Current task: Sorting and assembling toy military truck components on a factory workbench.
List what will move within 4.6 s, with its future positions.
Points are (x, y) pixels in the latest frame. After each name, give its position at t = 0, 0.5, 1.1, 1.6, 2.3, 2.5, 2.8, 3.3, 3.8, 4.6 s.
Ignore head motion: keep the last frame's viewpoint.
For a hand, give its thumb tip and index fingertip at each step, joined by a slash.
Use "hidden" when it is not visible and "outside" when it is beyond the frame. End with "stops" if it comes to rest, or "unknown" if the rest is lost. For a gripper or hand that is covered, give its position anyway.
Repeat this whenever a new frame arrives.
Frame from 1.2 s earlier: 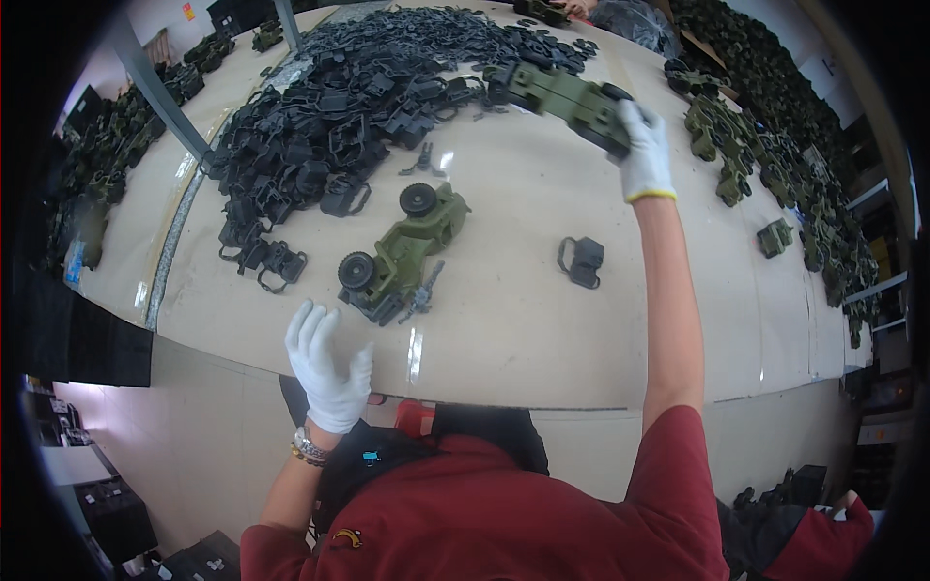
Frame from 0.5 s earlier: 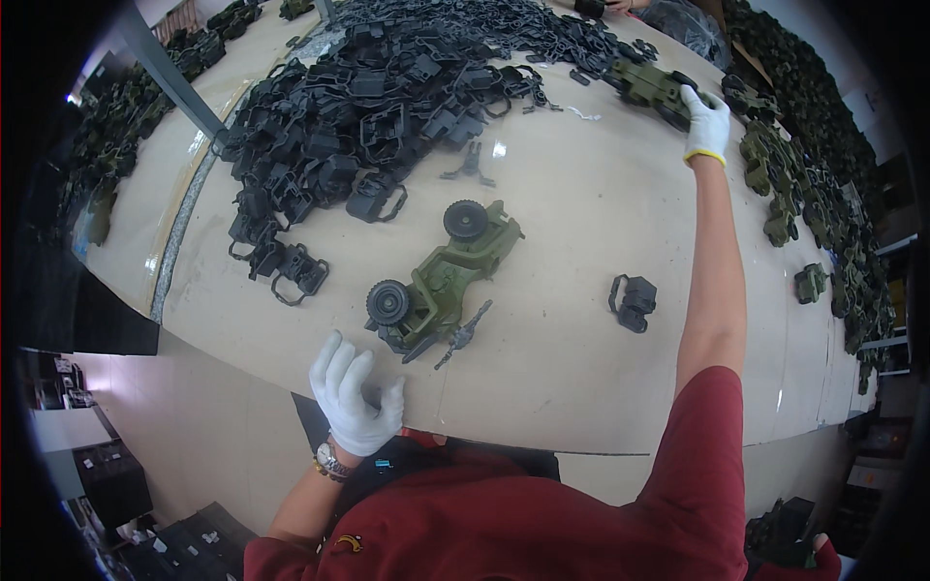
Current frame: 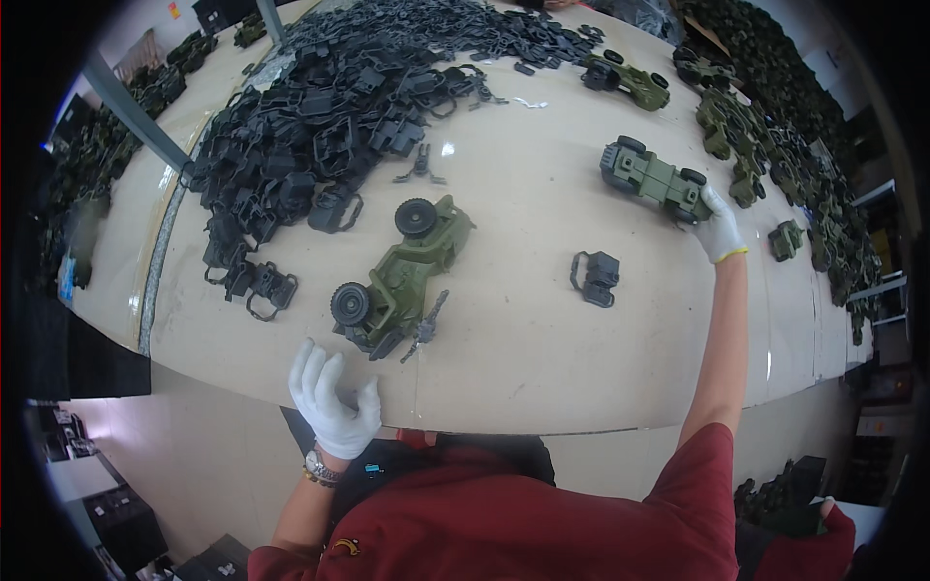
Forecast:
green toy military truck: (655, 180) (618, 153) (611, 164) (663, 144) (641, 97) stops
green toy military truck with gray gun: (403, 276) (403, 276) (403, 276) (403, 276) (414, 263) (410, 289) (392, 382) (390, 361) (343, 371) (351, 380)
dark gray plastic seat part: (596, 277) (596, 277) (596, 277) (596, 277) (588, 273) (576, 273) (467, 323) (472, 351) (457, 438) (449, 454)
left hand: (364, 379)/(337, 354) (362, 376)/(335, 352) (360, 378)/(338, 351) (362, 374)/(337, 348) (427, 328)/(373, 256) (399, 336)/(365, 277) (299, 355)/(346, 325) (438, 385)/(417, 334) (372, 386)/(381, 350) (397, 397)/(391, 358)
right hand: (707, 182)/(689, 176) (684, 141)/(679, 163) (688, 154)/(669, 164) (726, 160)/(707, 174) (580, 286)/(589, 240) (556, 282)/(571, 222) (462, 333)/(469, 250) (466, 345)/(473, 298) (450, 448)/(448, 374) (452, 462)/(437, 400)

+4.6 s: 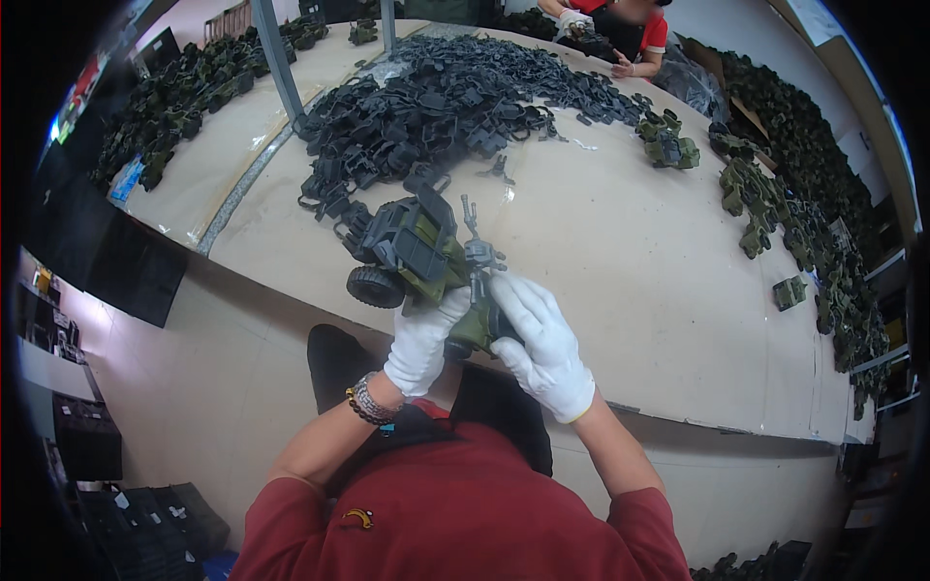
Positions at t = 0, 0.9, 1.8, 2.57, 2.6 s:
green toy military truck with gray gun: (429, 269) (436, 309) hidden hidden hidden
left hand: (461, 288)/(460, 268) (424, 275)/(474, 286) (293, 208)/(267, 194) (332, 221)/(296, 190) (332, 221)/(296, 190)
right hand: (492, 346)/(497, 284) (490, 382)/(531, 266) (568, 213)/(586, 184) (524, 73)/(514, 41) (520, 73)/(505, 40)

